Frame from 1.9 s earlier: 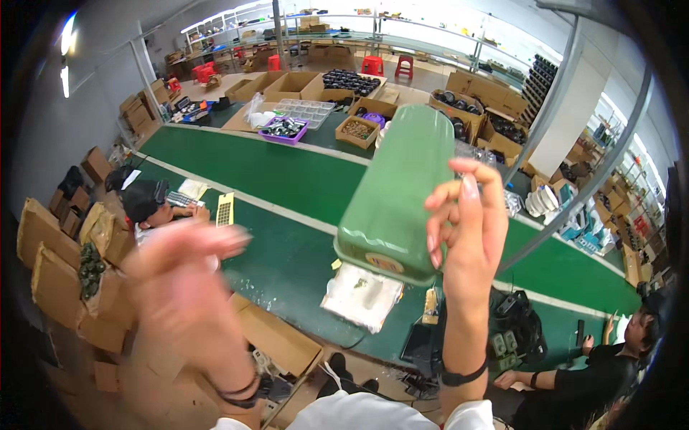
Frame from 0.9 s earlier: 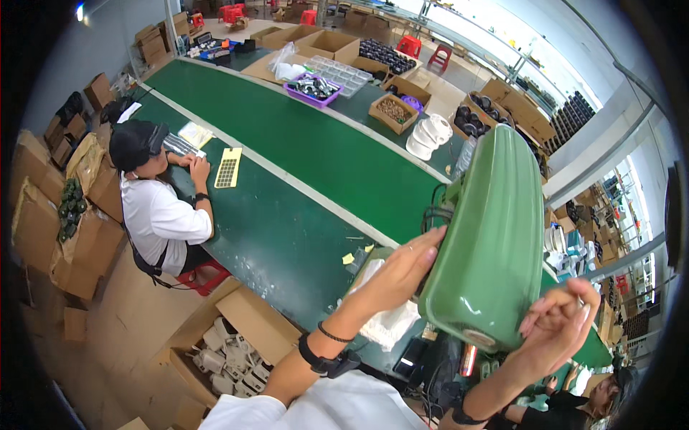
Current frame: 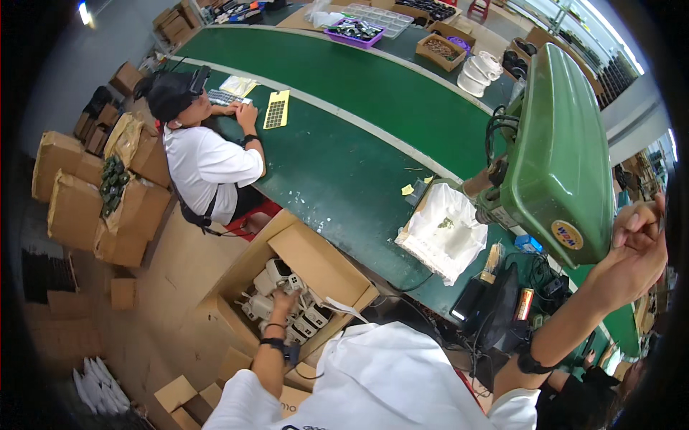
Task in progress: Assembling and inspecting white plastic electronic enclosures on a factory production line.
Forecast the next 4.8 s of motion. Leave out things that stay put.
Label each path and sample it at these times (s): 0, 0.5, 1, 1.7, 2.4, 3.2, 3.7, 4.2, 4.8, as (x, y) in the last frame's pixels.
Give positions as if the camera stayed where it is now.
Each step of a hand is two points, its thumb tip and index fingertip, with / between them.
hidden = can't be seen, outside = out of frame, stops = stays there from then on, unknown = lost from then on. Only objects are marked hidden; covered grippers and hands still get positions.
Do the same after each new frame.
white plastic enclosure: (289, 285) (270, 278) (426, 265) (448, 236) (443, 224) (454, 229) (450, 233) hidden hidden
drill press lever with black knob: hidden hidden (572, 182) (572, 182) (572, 182) (508, 272) hidden hidden hidden
left hand: (299, 290)/(287, 285) (268, 286)/(256, 276) (424, 269)/(424, 234) (441, 236)/(427, 202) (455, 243)/(438, 203) (461, 244)/(444, 203) (460, 245)/(446, 205) (455, 253)/(445, 215) (456, 258)/(453, 225)
right hand: (665, 226)/(653, 185) (640, 283)/(636, 271) (509, 272)/(510, 270) (460, 246)/(461, 248) (572, 207)/(566, 197) (506, 254)/(502, 249) (496, 236)/(495, 236) (499, 241)/(497, 236) (516, 249)/(508, 236)

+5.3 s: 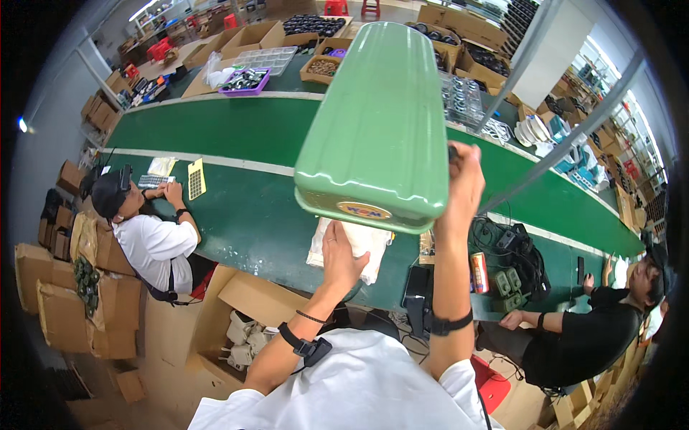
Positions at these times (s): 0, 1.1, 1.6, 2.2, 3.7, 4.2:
white plastic enclosure: (354, 238) (344, 267) (440, 355) (433, 401) (299, 286) (221, 221)
thin wooden pick: hidden (423, 237) (427, 244) (425, 384) (433, 309) hidden
left hand: (367, 255)/(337, 219) (304, 254)/(332, 257) (361, 376)/(353, 318) (362, 415)/(359, 353) (301, 307)/(286, 258) (227, 221)/(212, 219)
right hand: (474, 151)/(441, 150) (409, 258)/(416, 254) (429, 245)/(433, 239) (433, 385)/(454, 373) (442, 313)/(449, 314) (394, 274)/(394, 273)

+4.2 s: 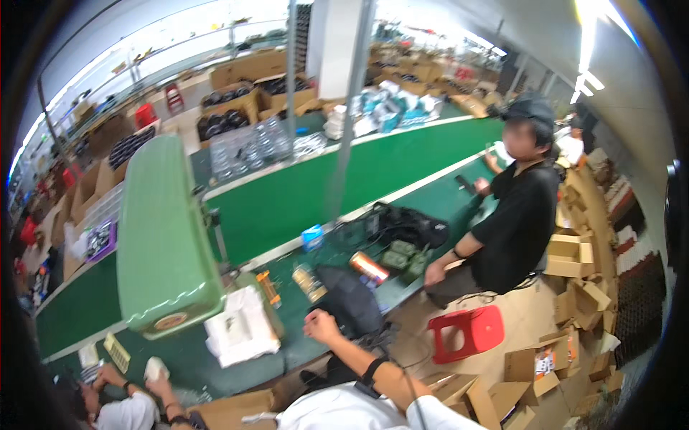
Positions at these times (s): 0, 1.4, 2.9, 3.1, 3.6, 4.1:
white plastic enclosure: (156, 370) (91, 379) stops
white plastic enclosure: hidden outside (244, 329) (242, 328) (243, 325) (223, 314)
left hand: (162, 367)/(151, 373) (265, 424)/(264, 427) (250, 340)/(231, 324) (251, 340)/(232, 325) (256, 319)/(219, 310) (266, 320)/(227, 313)
right hand: (307, 321)/(307, 319) (319, 318)/(318, 308) (255, 331)/(258, 313) (258, 321)/(261, 300) (250, 210)/(241, 224) (292, 280)/(288, 282)

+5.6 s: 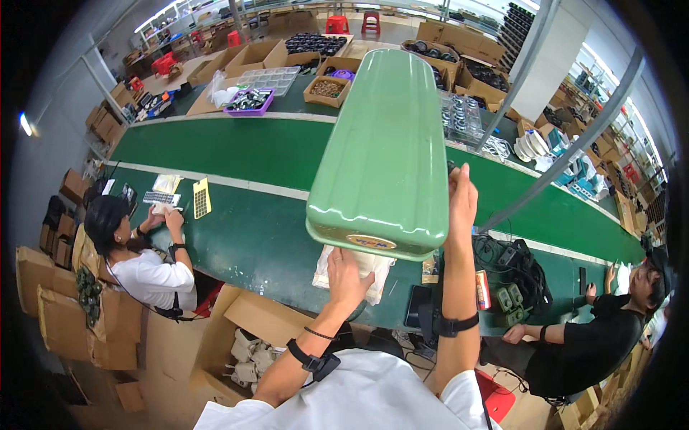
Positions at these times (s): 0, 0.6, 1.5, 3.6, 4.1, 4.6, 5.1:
white plastic enclosure: (363, 264) (343, 288) (410, 403) hidden hidden (251, 256) (164, 184)
left hand: (370, 275)/(348, 244) (317, 273)/(340, 276) (358, 420)/(356, 362) unknown
right hand: (465, 170)/(438, 176) (389, 286)/(398, 281) (427, 389)/(441, 377) (417, 290)/(414, 291) (385, 292)/(388, 291) (391, 299)/(394, 303) (402, 303)/(402, 301)

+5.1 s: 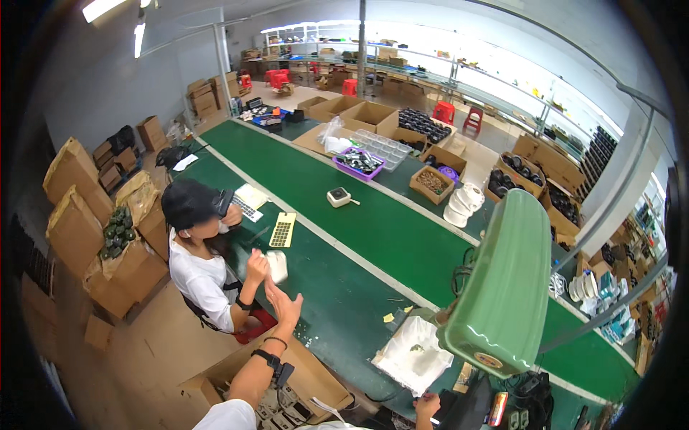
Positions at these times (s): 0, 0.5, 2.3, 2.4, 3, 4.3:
white plastic enclosure: hidden hidden (384, 397) (388, 395) (413, 356) hidden
left hand: (297, 294)/(268, 275) (249, 377)/(241, 374) (373, 395)/(383, 373) (381, 392)/(390, 369) (403, 355)/(401, 343) (423, 337)/(410, 306)
right hand: (424, 397)/(425, 397) (432, 394)/(436, 391) (399, 409)/(412, 387) (403, 406)/(416, 386) (421, 367)/(427, 363) (422, 347)/(434, 351)

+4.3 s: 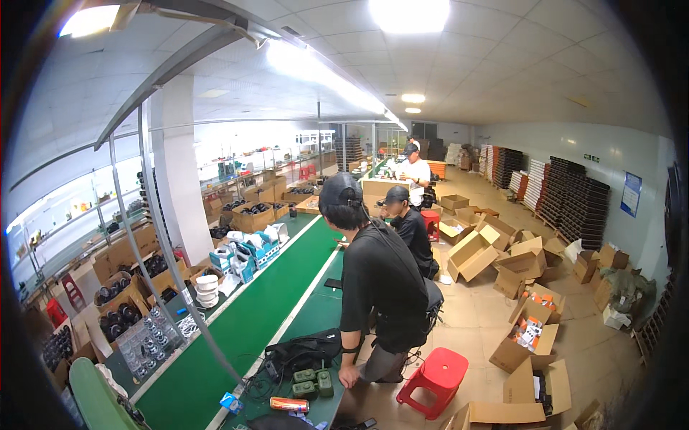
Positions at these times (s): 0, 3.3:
left hand: outside (258, 387)/(249, 376)

